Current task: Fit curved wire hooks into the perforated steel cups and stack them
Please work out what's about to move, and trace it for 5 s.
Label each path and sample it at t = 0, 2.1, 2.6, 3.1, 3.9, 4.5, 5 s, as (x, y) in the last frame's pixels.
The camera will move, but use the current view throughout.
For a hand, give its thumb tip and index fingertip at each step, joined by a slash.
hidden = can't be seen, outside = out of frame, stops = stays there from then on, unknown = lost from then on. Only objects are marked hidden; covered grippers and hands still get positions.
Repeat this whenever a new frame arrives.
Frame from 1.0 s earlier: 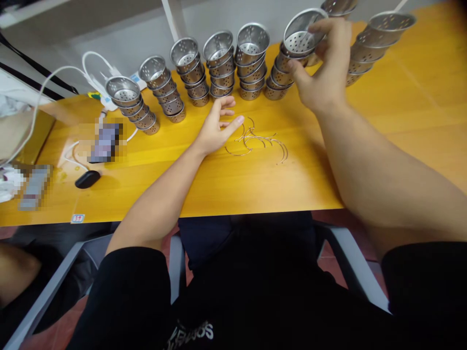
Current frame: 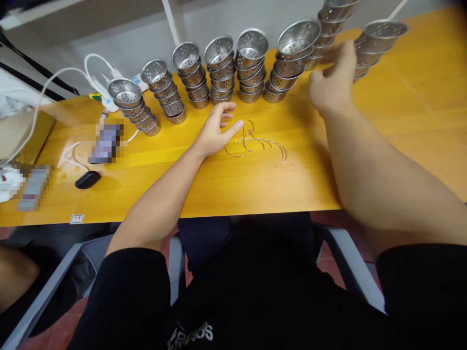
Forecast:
perforated steel cup: (369, 52) hidden hidden (284, 81) (229, 115) (231, 118) (227, 113)
perforated steel cup: (382, 35) hidden hidden (292, 66) (270, 94) (275, 115) (274, 106)
left hand: (239, 124)/(236, 108) (236, 127)/(237, 115) (237, 128)/(238, 115) (241, 131)/(234, 101) (241, 128)/(229, 102) (243, 130)/(231, 108) (239, 125)/(228, 103)

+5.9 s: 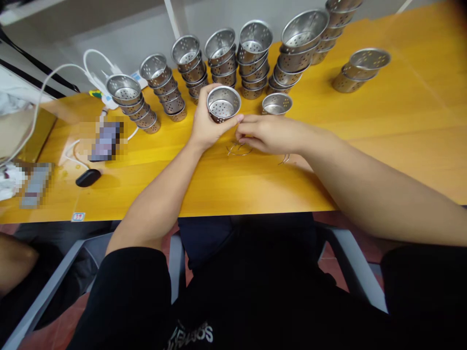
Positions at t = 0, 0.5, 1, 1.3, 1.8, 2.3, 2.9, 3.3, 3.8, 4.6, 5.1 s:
perforated steel cup: (223, 104) (221, 100) (223, 105) (231, 111) (241, 117) (242, 122) (236, 118) (236, 116) (233, 114) stops
curved wire hook: hidden (243, 139) (246, 99) (245, 100) (243, 106) (240, 113) (238, 121) (236, 121) (238, 114) hidden hidden
left hand: (237, 122)/(220, 84) (231, 119)/(212, 79) (235, 119)/(223, 86) (240, 124)/(229, 97) (254, 135)/(242, 100) (254, 140)/(244, 110) (247, 138)/(242, 106) (247, 135)/(242, 106) (242, 130)/(235, 98) (241, 130)/(235, 94) (239, 129)/(233, 93)
right hand: (240, 141)/(241, 144) (239, 141)/(244, 135) (245, 109)/(252, 105) (240, 105)/(253, 104) (237, 106)/(248, 109) (235, 113)/(243, 113) (244, 125)/(248, 117) (241, 127)/(250, 119) (247, 107)/(244, 104) (239, 131)/(229, 122) (237, 132)/(232, 115)

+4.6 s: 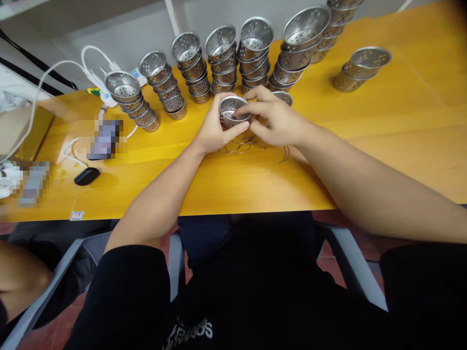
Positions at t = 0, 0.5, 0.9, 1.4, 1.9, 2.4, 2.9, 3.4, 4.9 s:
perforated steel cup: (233, 112) (234, 110) (235, 106) (270, 73) (343, 55) (314, 82) stops
perforated steel cup: (282, 98) (282, 98) (282, 98) (282, 98) (282, 98) (282, 98) (276, 105) (249, 106) (229, 114)
left hand: (241, 128)/(234, 92) (239, 128)/(233, 91) (240, 127)/(235, 92) (245, 129)/(235, 91) (241, 120)/(237, 101) (240, 121)/(238, 103) (237, 119)/(237, 100) (243, 129)/(236, 95) (240, 124)/(229, 98)
right hand: (238, 129)/(229, 120) (237, 130)/(232, 113) (240, 128)/(229, 96) (247, 104)/(266, 32) (325, 71)/(353, 37) (296, 96)/(318, 66) (293, 113)/(285, 108) (257, 122)/(255, 123) (250, 147)/(253, 144)

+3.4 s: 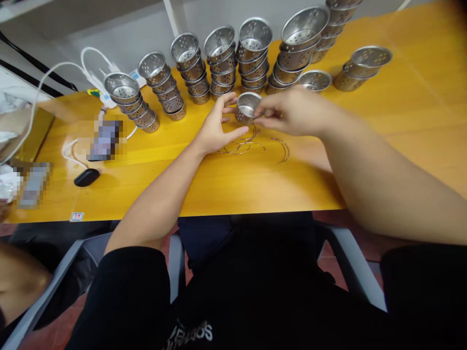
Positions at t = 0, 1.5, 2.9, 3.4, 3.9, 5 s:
perforated steel cup: (248, 107) (228, 114) (226, 110) (226, 108) (238, 115) (236, 117)
curved wire hook: hidden hidden (238, 141) (245, 106) (247, 103) (237, 120)
left hand: (242, 130)/(235, 96) (239, 124)/(228, 99) (239, 124)/(226, 90) (241, 123)/(227, 90) (246, 128)/(237, 99) (245, 134)/(241, 106)
right hand: (256, 122)/(254, 123) (249, 148)/(252, 145) (242, 143)/(245, 143) (238, 117)/(250, 110) (238, 113)/(242, 108) (245, 128)/(249, 118)

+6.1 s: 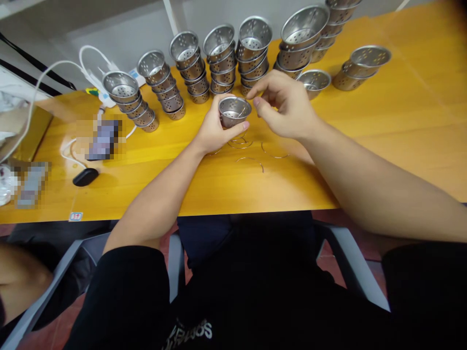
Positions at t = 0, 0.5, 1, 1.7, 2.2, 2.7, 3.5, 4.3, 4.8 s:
perforated steel cup: (234, 112) (230, 110) (233, 111) (236, 110) hidden hidden (319, 67) stops
perforated steel cup: (367, 60) (367, 60) (367, 60) (367, 60) (367, 60) (367, 60) (367, 60) (369, 56) (324, 74)
right hand: (239, 106)/(247, 102) (239, 118)/(241, 107) (240, 130)/(232, 120) (232, 136)/(232, 88) unknown

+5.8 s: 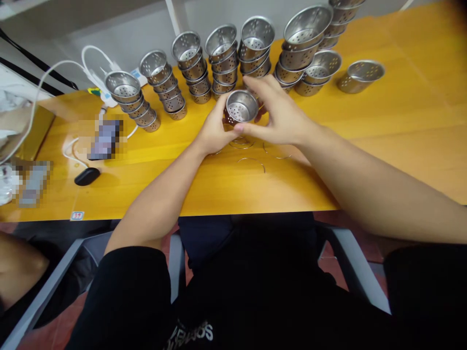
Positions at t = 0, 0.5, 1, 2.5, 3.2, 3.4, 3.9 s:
perforated steel cup: (241, 108) (225, 101) (228, 101) (232, 108) (240, 115) (239, 114) (236, 112)
curved wire hook: hidden (232, 140) (239, 137) (251, 93) (245, 103) (243, 104) (238, 115)
left hand: (242, 129)/(237, 93) (232, 114)/(221, 88) (232, 118)/(223, 89) (242, 121)/(231, 96) (254, 134)/(241, 100) (250, 128)/(240, 100) (240, 126)/(242, 103)
right hand: (232, 131)/(232, 84) (240, 141)/(237, 143) (246, 138)/(243, 139) (245, 100)/(259, 99) (234, 107)/(236, 99) (236, 104)/(238, 104) (245, 115)/(243, 112)

